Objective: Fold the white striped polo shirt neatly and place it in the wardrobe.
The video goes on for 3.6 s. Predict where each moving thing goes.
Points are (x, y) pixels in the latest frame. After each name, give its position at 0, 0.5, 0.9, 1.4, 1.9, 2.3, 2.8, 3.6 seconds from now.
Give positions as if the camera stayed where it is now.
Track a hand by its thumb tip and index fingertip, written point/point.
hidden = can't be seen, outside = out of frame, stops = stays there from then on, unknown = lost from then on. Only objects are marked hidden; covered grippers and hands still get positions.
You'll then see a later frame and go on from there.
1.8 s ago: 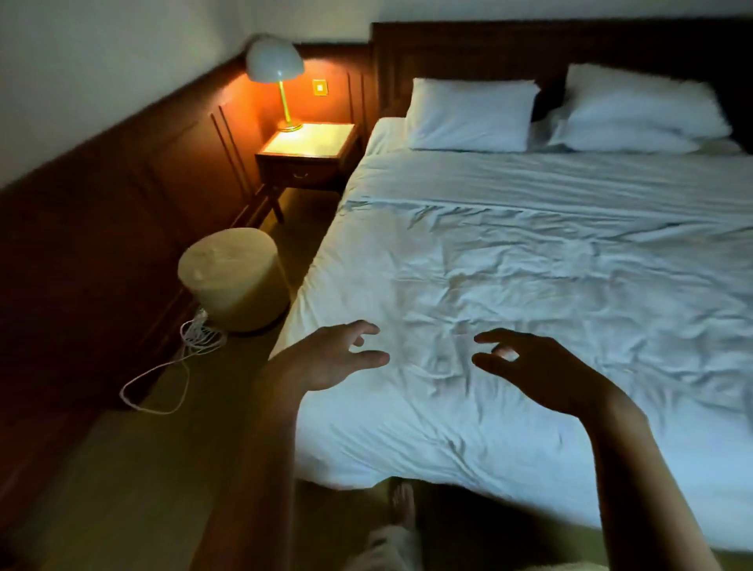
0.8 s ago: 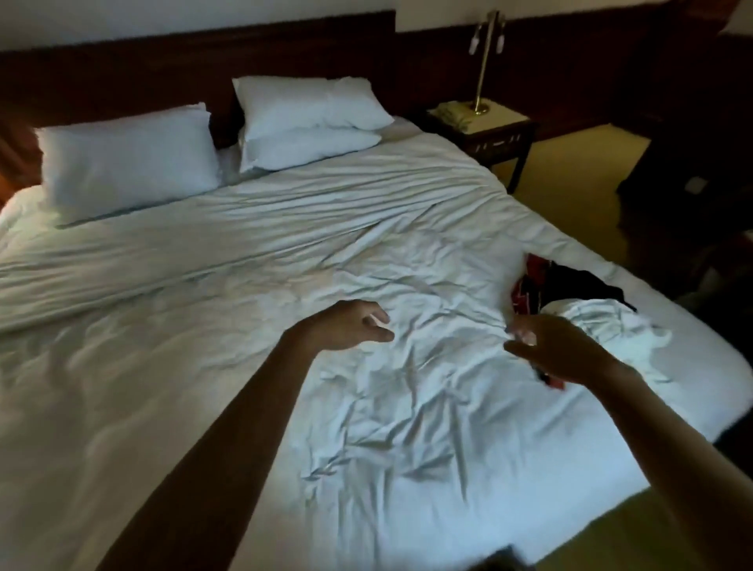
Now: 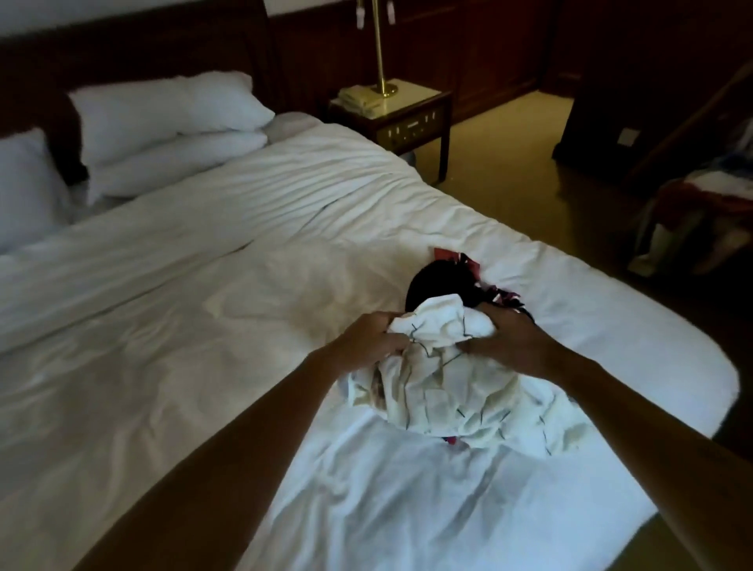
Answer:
white striped polo shirt: (456, 383) outside outside hidden hidden hidden outside hidden
left hand: (403, 343)/(408, 329) outside outside unknown
right hand: (454, 341)/(460, 318) (83, 320)/(160, 282) outside unknown

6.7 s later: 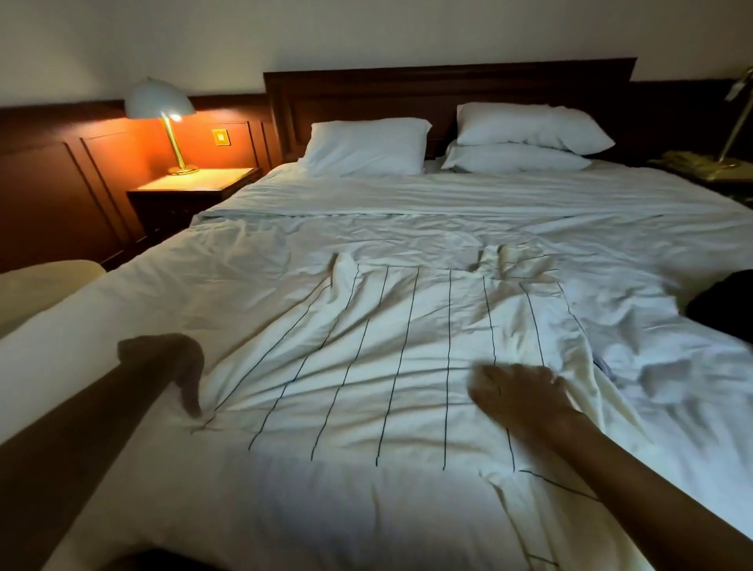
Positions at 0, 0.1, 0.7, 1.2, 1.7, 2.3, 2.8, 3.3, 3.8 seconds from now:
white striped polo shirt: (412, 365) (411, 359) (409, 332) (401, 329) (400, 329) (411, 329) (439, 349) (441, 362) (443, 362)

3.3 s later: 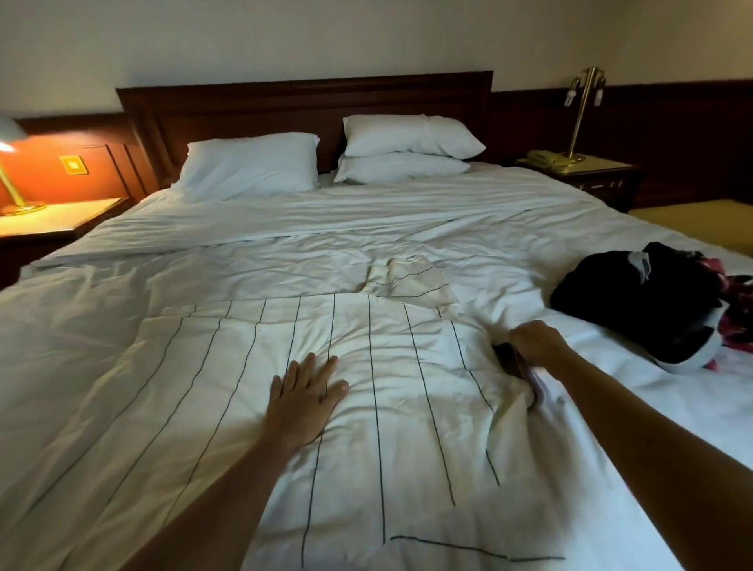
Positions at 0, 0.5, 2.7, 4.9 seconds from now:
white striped polo shirt: (324, 406) (328, 405) (268, 478) (287, 377)
left hand: (343, 383)/(333, 356) (343, 375)/(332, 348) outside (49, 414)/(53, 389)
right hand: (518, 336)/(517, 344) (493, 347)/(498, 346) outside (452, 404)/(483, 362)

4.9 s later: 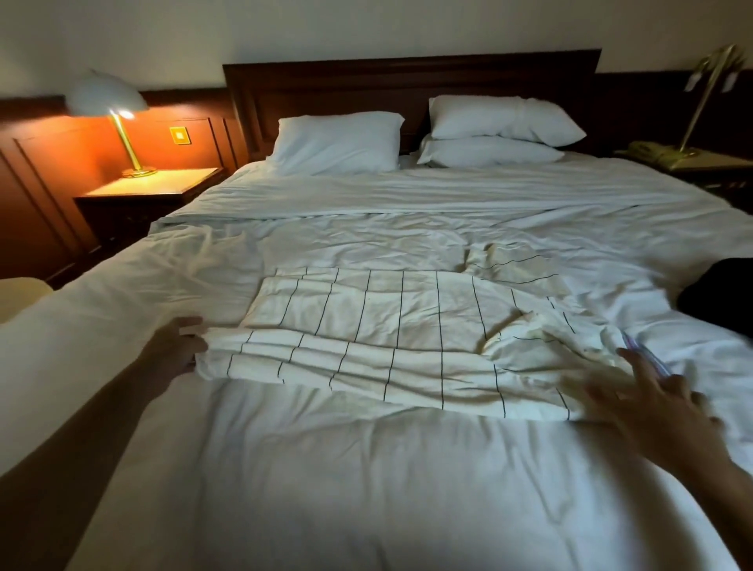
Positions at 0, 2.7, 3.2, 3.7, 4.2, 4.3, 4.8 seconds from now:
white striped polo shirt: (418, 341) (424, 351) (428, 367) (428, 379) (422, 378) (424, 378) (435, 381)
left hand: (210, 345)/(211, 325) (217, 420)/(279, 374) (201, 421)/(251, 402) (323, 429)/(318, 395) (555, 387)/(513, 346) (551, 373)/(519, 335) (508, 331)/(506, 331)
right hand: (591, 390)/(625, 353) (592, 416)/(550, 394) (681, 435)/(593, 419) (643, 426)/(629, 415) (598, 337)/(605, 337) (589, 321)/(588, 317) (595, 351)/(616, 358)

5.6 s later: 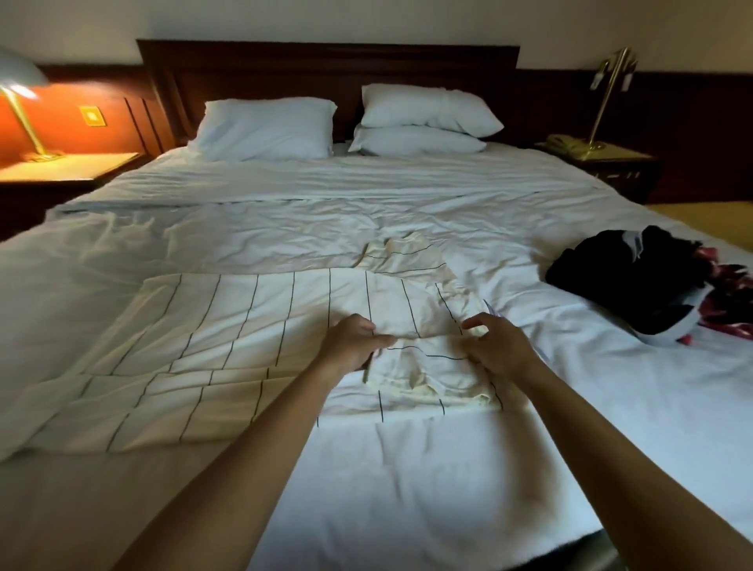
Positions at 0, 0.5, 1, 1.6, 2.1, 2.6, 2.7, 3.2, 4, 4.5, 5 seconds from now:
white striped polo shirt: (306, 347) (304, 347) (302, 347) (299, 351) (297, 356) (301, 350) (298, 351) (284, 364) (303, 364) (306, 359) (311, 360)
left hand: (397, 342)/(377, 338) (394, 366)/(391, 335) (390, 369)/(393, 346) (252, 355)/(245, 327) (234, 297)/(220, 272) (207, 298)/(209, 292) (186, 304)/(194, 299) (115, 341)/(120, 331) (427, 338)/(410, 331) (385, 282)/(395, 279) (379, 267)/(392, 278)
right hand: (462, 345)/(461, 332) (467, 358)/(459, 329) (446, 376)/(435, 349) (347, 338)/(335, 319) (331, 297)/(340, 272) (383, 274)/(393, 264) (406, 281)/(407, 273) (436, 325)/(424, 319) (439, 289)/(438, 289) (410, 312)/(414, 295) (427, 267)/(429, 293)

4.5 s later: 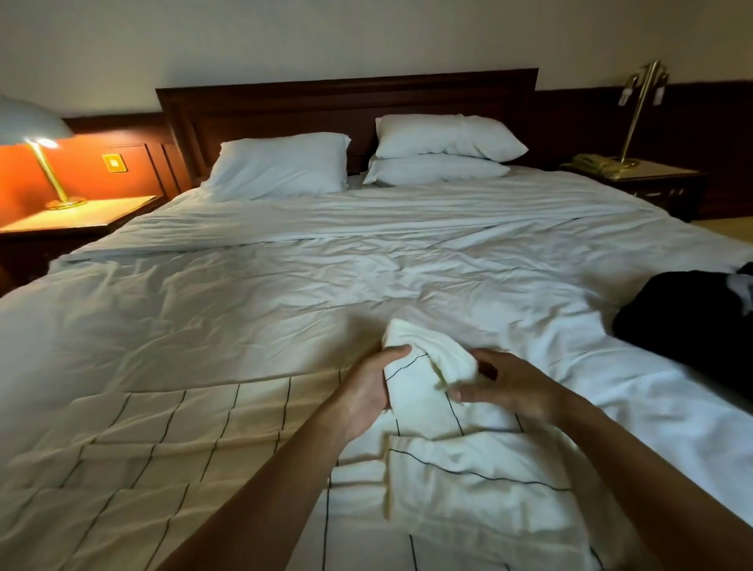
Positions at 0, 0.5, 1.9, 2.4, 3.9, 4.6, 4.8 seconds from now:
white striped polo shirt: (312, 465) (318, 469) (324, 469) (326, 469) (271, 485) (323, 490) (365, 478)
left hand: (412, 354)/(425, 348) (404, 334)/(420, 344) (412, 395)/(425, 379) (409, 400)/(419, 366) (16, 508)/(67, 428) (72, 459)/(107, 389) (279, 414)/(281, 352)
right hand: (448, 399)/(450, 367) (470, 341)/(470, 367) (483, 385)/(465, 376) (494, 382)/(478, 362) (159, 502)/(218, 431) (286, 437)/(297, 394) (404, 434)/(415, 401)

